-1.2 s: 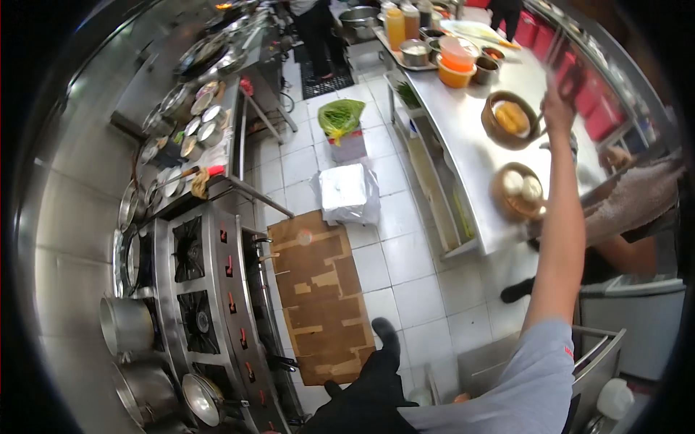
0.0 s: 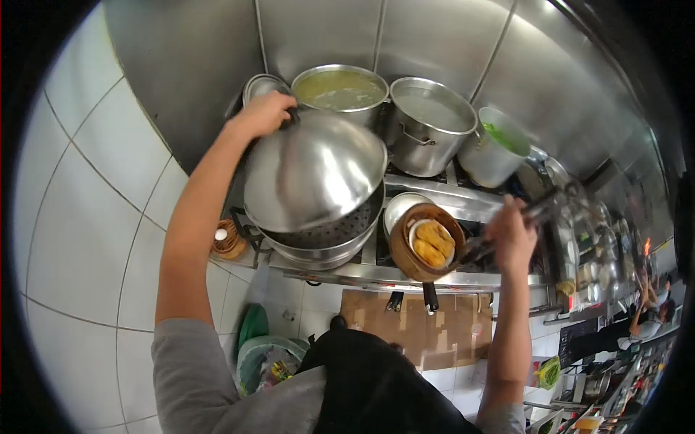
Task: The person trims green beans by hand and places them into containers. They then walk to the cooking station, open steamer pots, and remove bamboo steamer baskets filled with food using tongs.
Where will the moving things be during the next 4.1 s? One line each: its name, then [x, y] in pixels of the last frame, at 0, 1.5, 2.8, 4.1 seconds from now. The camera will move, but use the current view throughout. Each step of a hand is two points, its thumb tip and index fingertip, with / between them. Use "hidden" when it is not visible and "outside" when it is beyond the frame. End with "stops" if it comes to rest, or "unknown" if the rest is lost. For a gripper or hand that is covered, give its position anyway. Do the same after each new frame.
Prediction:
metal tongs: [519, 222] [321, 153] [554, 180] [186, 158]
bamboo steamer basket with a dish of orange food: [428, 243] [302, 220] hidden hidden
large domed steel lid: [315, 170] [278, 143] [317, 196] [318, 190]
bamboo steamer basket with five eggs: hidden [342, 171] [458, 198] [187, 212]
small slatted bamboo steamer basket: [226, 240] [226, 240] [226, 240] [239, 285]
left hand: [286, 118]/[290, 109] [216, 108]/[219, 100] [305, 143]/[312, 123] [249, 301]/[249, 292]
right hand: [509, 199]/[509, 215] [309, 145]/[313, 155] [561, 147]/[552, 176] [167, 165]/[177, 178]

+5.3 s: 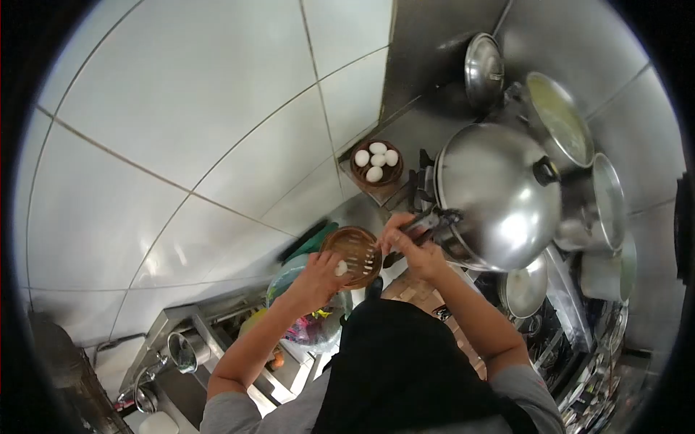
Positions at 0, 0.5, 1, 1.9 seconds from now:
metal tongs: [418, 231] [446, 271] [498, 362] outside
small slatted bamboo steamer basket: [351, 257] [404, 282] [471, 341] outside
left hand: [342, 287]/[349, 276] [365, 212]/[371, 200] [344, 171]/[343, 161] [429, 366]/[430, 362]
right hand: [393, 229]/[392, 239] [420, 265]/[421, 275] [485, 350]/[479, 349] outside

